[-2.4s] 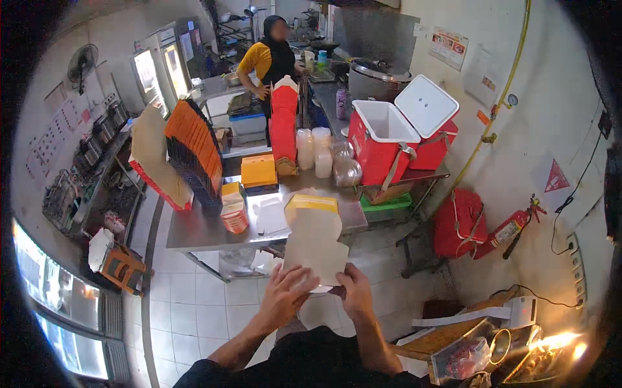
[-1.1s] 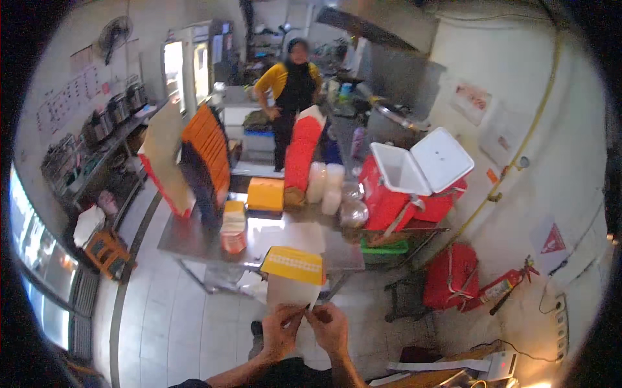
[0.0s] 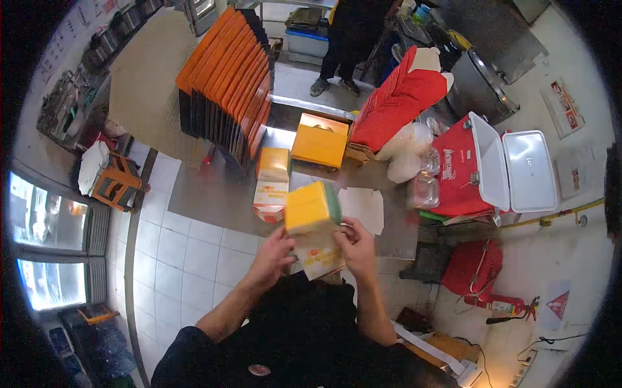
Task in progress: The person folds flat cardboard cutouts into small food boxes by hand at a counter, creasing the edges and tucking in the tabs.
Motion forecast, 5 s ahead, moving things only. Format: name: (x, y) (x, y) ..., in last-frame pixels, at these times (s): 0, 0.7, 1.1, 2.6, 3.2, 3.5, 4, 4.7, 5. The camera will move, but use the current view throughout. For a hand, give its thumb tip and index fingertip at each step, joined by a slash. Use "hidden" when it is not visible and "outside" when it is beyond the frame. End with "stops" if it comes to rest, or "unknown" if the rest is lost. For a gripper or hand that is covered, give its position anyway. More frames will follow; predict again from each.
yellow and white cardboard food box: (314, 228) (277, 175) (272, 172) (284, 200) stops
white cardboard box cutout with orange and green print: (354, 208) (354, 208) (354, 208) (338, 210) (347, 205) (341, 203) (302, 204) (255, 215) (238, 215)
left hand: (297, 243)/(295, 224) (262, 188)/(256, 179) (270, 199)/(259, 189) (312, 228)/(304, 208) (316, 199)/(316, 195) (303, 199)/(304, 194) (275, 204)/(287, 203) (268, 231)/(267, 227) (259, 236)/(257, 238)
right hand: (335, 234)/(338, 221) (287, 185)/(292, 157) (276, 182)/(284, 158) (373, 220)/(381, 219) (366, 213)/(386, 204) (368, 203)/(374, 192) (321, 238)/(317, 231) (279, 243)/(282, 232) (276, 244)/(279, 239)

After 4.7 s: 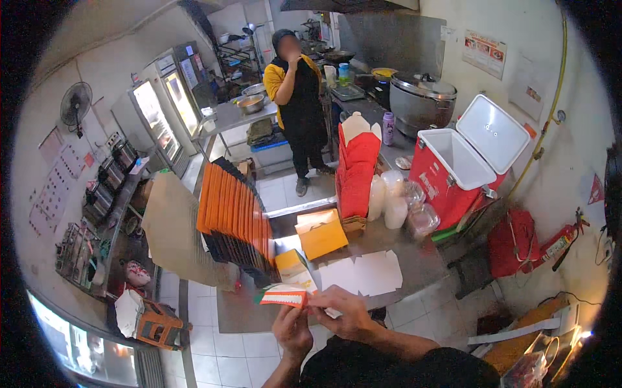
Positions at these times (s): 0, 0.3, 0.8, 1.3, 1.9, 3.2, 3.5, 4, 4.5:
white cardboard box cutout with orange and green print: (288, 296) (276, 299) (286, 287) (300, 279) (317, 230) (323, 215) (301, 212) (271, 241) (344, 257)
left hand: (306, 309)/(303, 306) (301, 315)/(300, 317) (300, 313)/(294, 309) (294, 314)/(300, 301) (318, 309)/(326, 300) (326, 296)/(327, 285) (328, 294)/(329, 282) (330, 295)/(328, 280) (336, 319)/(338, 311)
right hand: (316, 311)/(312, 301) (313, 312)/(312, 306) (309, 323)/(306, 312) (312, 327)/(307, 319) (361, 280)/(360, 266) (337, 293)/(344, 291) (337, 290)/(343, 288) (338, 292)/(342, 285) (370, 270)/(375, 260)

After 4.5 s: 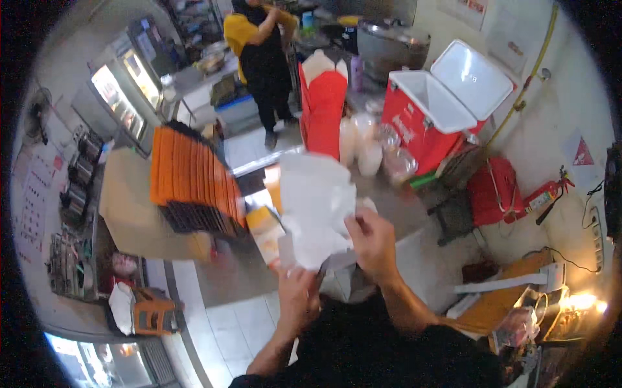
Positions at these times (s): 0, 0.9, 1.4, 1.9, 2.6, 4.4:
white cardboard box cutout with orange and green print: (314, 210) (400, 339) (419, 350) (440, 327) (464, 315) hidden
left hand: (315, 279)/(317, 271) (411, 334)/(408, 323) (433, 345)/(427, 337) (444, 330)/(442, 325) (462, 316)/(454, 304) unknown
right hand: (346, 222)/(350, 211) (422, 327)/(423, 321) (438, 343)/(437, 337) (453, 336)/(450, 329) (480, 319)/(479, 315) unknown

